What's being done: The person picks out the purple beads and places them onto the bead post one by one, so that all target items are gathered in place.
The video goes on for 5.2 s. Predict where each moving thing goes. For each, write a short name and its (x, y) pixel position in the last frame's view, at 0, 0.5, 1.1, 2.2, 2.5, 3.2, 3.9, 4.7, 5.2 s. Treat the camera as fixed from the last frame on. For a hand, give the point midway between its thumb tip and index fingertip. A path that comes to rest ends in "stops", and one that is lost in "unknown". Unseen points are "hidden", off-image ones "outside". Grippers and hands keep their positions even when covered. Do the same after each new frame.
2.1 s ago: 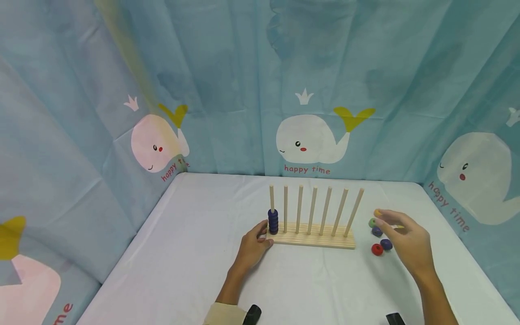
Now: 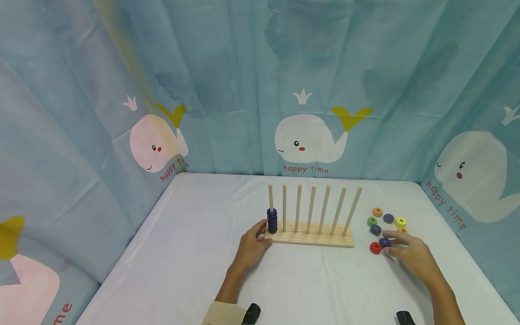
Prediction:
purple bead: (384, 243) (386, 243) (389, 241) (382, 221) (383, 211) (367, 192) (337, 185) (305, 184) (288, 186)
right hand: (382, 244) (382, 246) (384, 243) (379, 222) (379, 212) (365, 194) (333, 189) (300, 187) (283, 189)

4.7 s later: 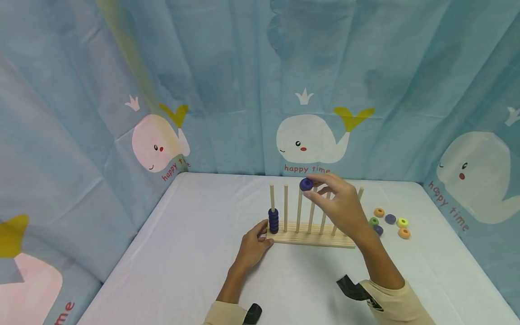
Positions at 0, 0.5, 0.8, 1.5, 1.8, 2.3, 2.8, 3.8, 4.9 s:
purple bead: (306, 185) (289, 187) (285, 186) (274, 184) (273, 183) (273, 207) stops
right hand: (302, 188) (285, 190) (280, 188) (269, 185) (267, 184) (270, 185) (286, 184) (342, 199) (378, 213)

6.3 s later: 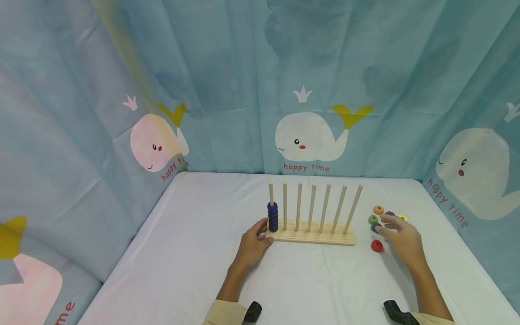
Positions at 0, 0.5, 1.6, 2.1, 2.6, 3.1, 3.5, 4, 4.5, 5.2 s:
purple bead: (375, 227) (376, 228) (380, 231) (379, 231) (381, 222) (381, 207) (380, 189) (361, 177) (334, 177) (304, 178)
right hand: (377, 222) (375, 227) (378, 233) (378, 234) (375, 224) (380, 206) (379, 191) (359, 181) (332, 180) (299, 180)

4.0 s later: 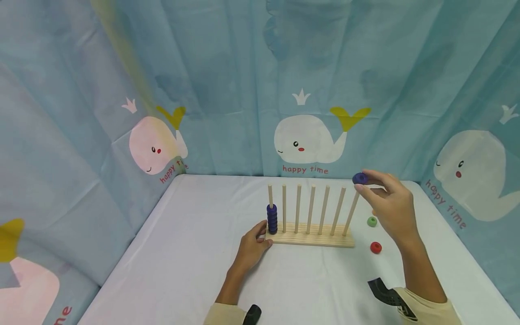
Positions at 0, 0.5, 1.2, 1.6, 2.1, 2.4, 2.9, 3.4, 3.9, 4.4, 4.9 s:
purple bead: (360, 179) (333, 179) (303, 180) (287, 183) (275, 185) (272, 185) (271, 184) (271, 203) stops
right hand: (357, 182) (331, 182) (298, 182) (282, 186) (270, 187) (267, 187) (266, 185) (267, 185) (284, 179) (315, 181) (350, 184)

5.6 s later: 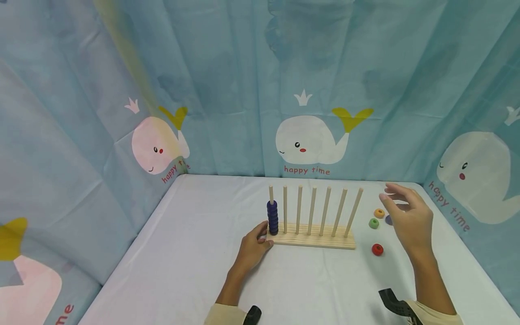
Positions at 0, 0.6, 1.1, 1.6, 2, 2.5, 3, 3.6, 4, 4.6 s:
purple bead: (389, 220) (389, 220) (389, 220) (389, 220) (389, 220) (392, 220) (388, 223) (386, 225) (396, 217) (394, 208)
right hand: (384, 191) (394, 196) (398, 203) (394, 212) (393, 217) (391, 220) (387, 225) (386, 228) (395, 218) (394, 208)

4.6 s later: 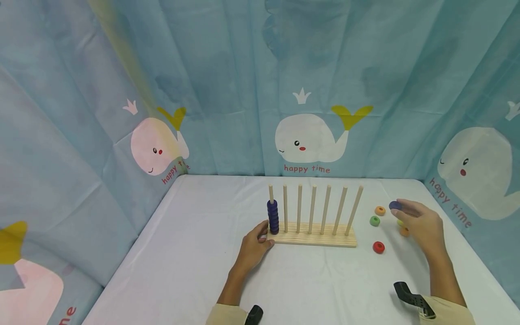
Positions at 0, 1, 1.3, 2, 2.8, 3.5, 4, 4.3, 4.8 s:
purple bead: (395, 206) (386, 192) (380, 185) (358, 179) (328, 176) (299, 181) (283, 185) (277, 185) (271, 185)
right hand: (395, 206) (385, 194) (379, 187) (356, 182) (325, 179) (294, 183) (278, 187) (272, 187) (265, 186)

